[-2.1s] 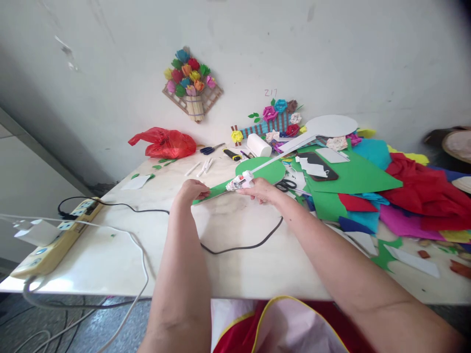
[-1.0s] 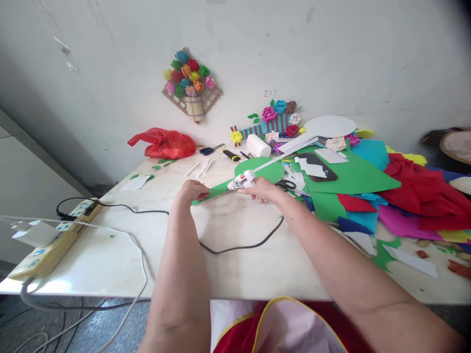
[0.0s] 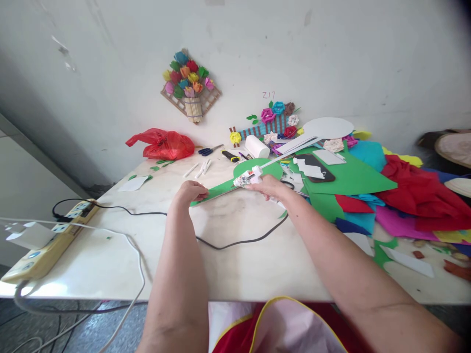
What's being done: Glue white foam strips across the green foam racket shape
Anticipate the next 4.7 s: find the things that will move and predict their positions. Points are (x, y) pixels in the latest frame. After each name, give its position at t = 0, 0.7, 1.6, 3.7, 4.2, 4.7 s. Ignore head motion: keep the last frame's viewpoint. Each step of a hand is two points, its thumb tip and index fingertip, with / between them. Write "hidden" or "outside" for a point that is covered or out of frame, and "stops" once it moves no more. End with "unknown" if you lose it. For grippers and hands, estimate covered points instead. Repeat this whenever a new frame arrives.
green foam racket shape: (245, 171) (244, 178) (243, 177) (249, 171) (251, 168) (231, 149)
white hot glue gun: (249, 176) (255, 167) (258, 166) (241, 173) (248, 168) (257, 162)
left hand: (211, 192)/(206, 190) (225, 180)/(220, 184) (225, 189)/(223, 186) (221, 189)/(221, 182) (226, 186)/(223, 185) (217, 176)/(213, 179)
right hand: (246, 187)/(258, 188) (250, 174)/(254, 182) (252, 171)/(253, 179) (234, 181)/(235, 181) unknown

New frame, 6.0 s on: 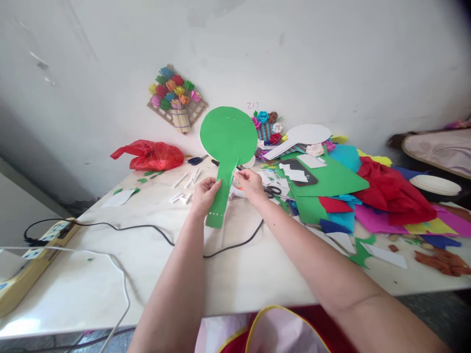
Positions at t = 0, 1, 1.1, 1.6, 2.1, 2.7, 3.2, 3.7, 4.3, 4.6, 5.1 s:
green foam racket shape: (227, 150) (230, 154) (230, 154) (230, 154) (231, 156) (232, 157) (229, 154) (224, 155) (193, 154) (188, 156) (186, 160)
left hand: (222, 181)/(220, 183) (223, 183)/(221, 185) (223, 183)/(221, 185) (223, 183)/(221, 186) (225, 185)/(222, 187) (225, 185)/(222, 188) (223, 183)/(221, 185) (219, 182)/(218, 184) (214, 181)/(211, 177) (220, 182)/(212, 177) (218, 181)/(209, 180)
right hand: (234, 173)/(235, 177) (234, 175)/(237, 180) (235, 175)/(237, 181) (235, 176)/(238, 181) (235, 177)/(238, 182) (235, 178)/(239, 180) (237, 173)/(240, 180) (246, 169)/(245, 180) (222, 191)/(225, 198) (220, 196)/(222, 200) (218, 198)/(220, 202)

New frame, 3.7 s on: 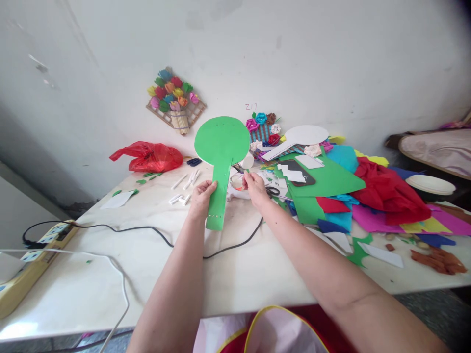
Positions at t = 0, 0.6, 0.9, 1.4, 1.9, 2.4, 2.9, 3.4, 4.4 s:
green foam racket shape: (222, 156) (192, 156) (187, 157) (185, 162) (180, 170) (188, 170) (194, 168) (196, 167) (198, 167)
left hand: (218, 183)/(217, 186) (213, 182)/(210, 179) (218, 183)/(210, 178) (216, 182)/(208, 182) (197, 176)/(199, 179) (201, 176)/(205, 177) (205, 178)/(210, 178) (207, 177)/(211, 177) (209, 177)/(213, 176)
right hand: (245, 170)/(244, 181) (221, 192)/(224, 199) (219, 197)/(221, 201) (216, 199)/(219, 203) (215, 204)/(219, 207) (221, 197)/(218, 199) (223, 195)/(222, 197) (222, 193)/(225, 198) (222, 190)/(226, 195)

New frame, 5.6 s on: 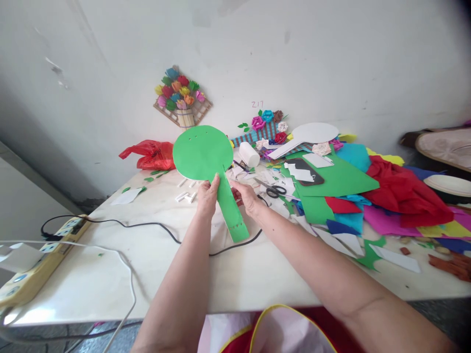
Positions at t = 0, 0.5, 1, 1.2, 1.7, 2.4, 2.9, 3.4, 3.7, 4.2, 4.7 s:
green foam racket shape: (209, 166) (212, 168) (212, 172) (212, 172) (216, 174) (212, 174) (211, 173) (213, 172) (208, 171) (199, 168) (200, 169)
left hand: (218, 176)/(222, 179) (219, 177)/(222, 181) (218, 177)/(221, 184) (218, 177)/(221, 183) (221, 180)/(223, 185) (219, 179)/(222, 182) (218, 179)/(221, 179) (220, 179)/(223, 181) (216, 178)/(218, 180) (211, 176)/(214, 176) (220, 180)/(217, 179)
right hand: (231, 180)/(230, 193) (236, 179)/(237, 188) (244, 183)/(231, 178) (241, 186)/(227, 182) (238, 188)/(224, 187) (231, 194)/(223, 187) (229, 191)/(222, 186) (239, 175)/(227, 176) (248, 170)/(241, 179) (224, 192)/(227, 198) (224, 192)/(229, 198)

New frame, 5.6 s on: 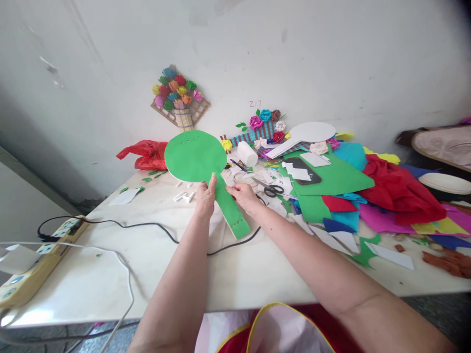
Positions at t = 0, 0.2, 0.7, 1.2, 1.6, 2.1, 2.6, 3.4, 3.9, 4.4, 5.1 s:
green foam racket shape: (203, 168) (200, 166) (209, 168) (209, 168) (212, 170) (194, 173) (190, 172) (193, 172) (193, 172) (194, 171) (209, 172)
left hand: (216, 176)/(221, 175) (212, 176)/(218, 180) (220, 178)/(222, 185) (219, 177)/(222, 186) (221, 179)/(221, 190) (204, 175)/(207, 183) (201, 175)/(204, 180) (209, 178)/(209, 185) (209, 179)/(209, 182) (210, 179)/(210, 182) (222, 183)/(222, 184)
right hand: (225, 187)/(232, 196) (227, 185)/(230, 197) (228, 185)/(232, 193) (233, 178)/(228, 194) (233, 178)/(232, 186) (228, 190)/(230, 196) (238, 176)/(240, 184) (238, 177)/(239, 187) (239, 176)/(243, 187) (238, 178)/(237, 182) (227, 185)/(223, 185)

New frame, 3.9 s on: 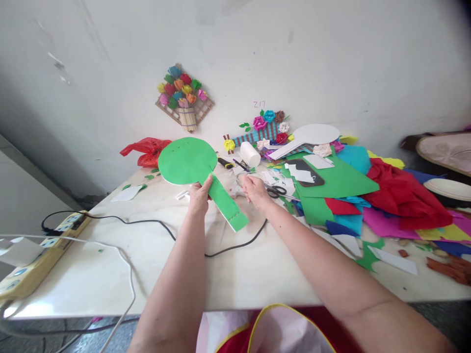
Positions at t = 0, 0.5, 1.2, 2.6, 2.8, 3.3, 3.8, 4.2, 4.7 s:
green foam racket shape: (197, 171) (197, 170) (212, 171) (211, 171) (213, 171) (215, 170) (211, 169) stops
left hand: (212, 178)/(212, 181) (213, 179)/(213, 181) (224, 182)/(225, 183) (211, 175)/(224, 181) (216, 177)/(228, 182) (225, 179)/(226, 185) (224, 179)/(227, 183) (211, 174)/(222, 180) (224, 181)/(223, 181)
right hand: (242, 176)/(245, 187) (240, 178)/(240, 182) (230, 185)/(226, 184) (232, 182)/(234, 189) (229, 184)/(230, 184) (224, 184)/(224, 188) (228, 180)/(228, 183) (249, 166)/(250, 174) (262, 175)/(262, 176)

